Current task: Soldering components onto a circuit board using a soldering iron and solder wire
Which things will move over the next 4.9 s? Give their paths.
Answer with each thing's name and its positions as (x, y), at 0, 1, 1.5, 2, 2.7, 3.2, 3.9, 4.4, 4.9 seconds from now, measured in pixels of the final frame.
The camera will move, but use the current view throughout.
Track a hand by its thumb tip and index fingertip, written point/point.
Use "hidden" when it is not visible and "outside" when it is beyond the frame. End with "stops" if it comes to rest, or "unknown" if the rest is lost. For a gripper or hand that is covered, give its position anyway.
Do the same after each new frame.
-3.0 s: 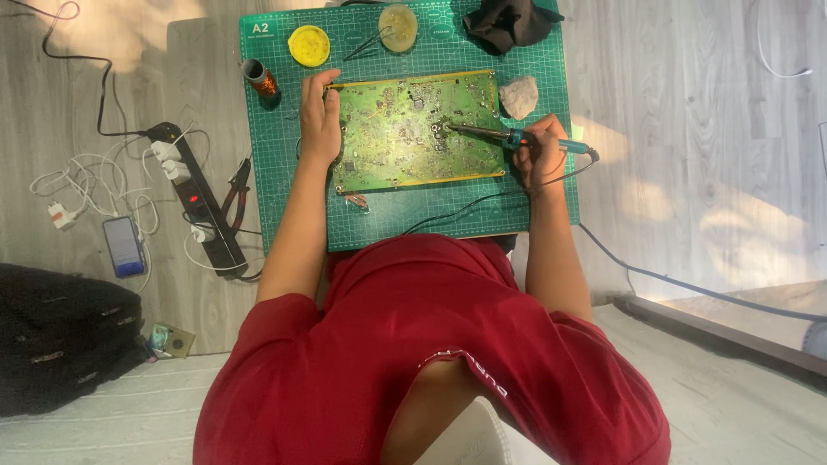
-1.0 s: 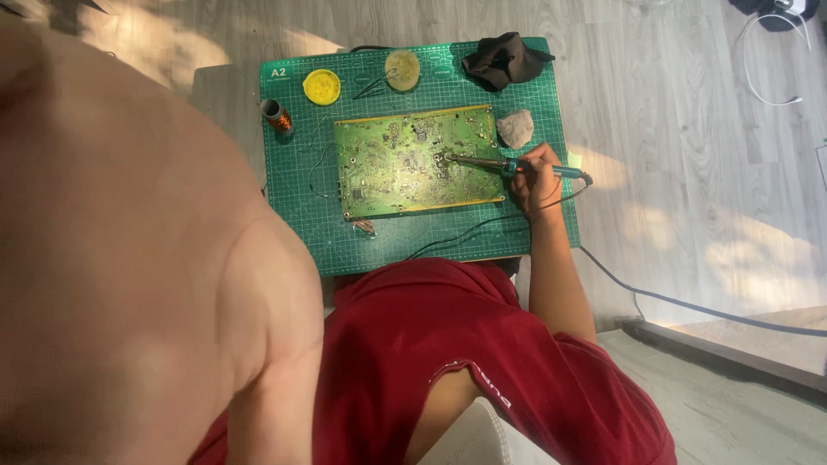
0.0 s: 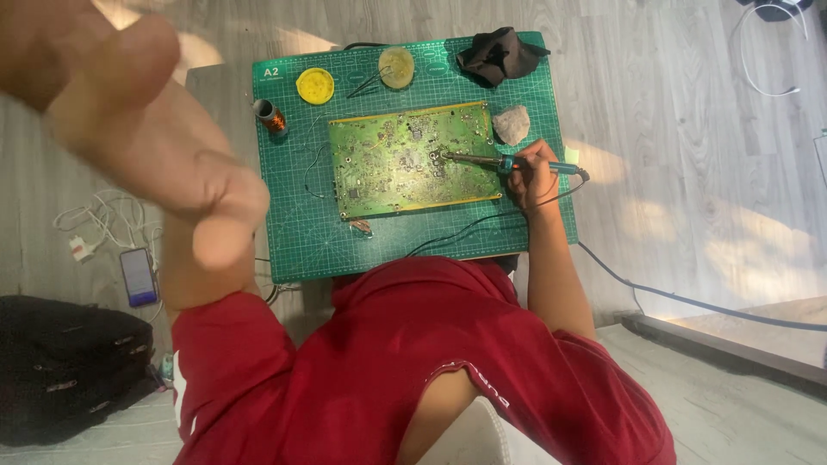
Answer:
left hand: (201, 276)/(171, 51) (313, 135)/(313, 110) (319, 133)/(319, 111) stops

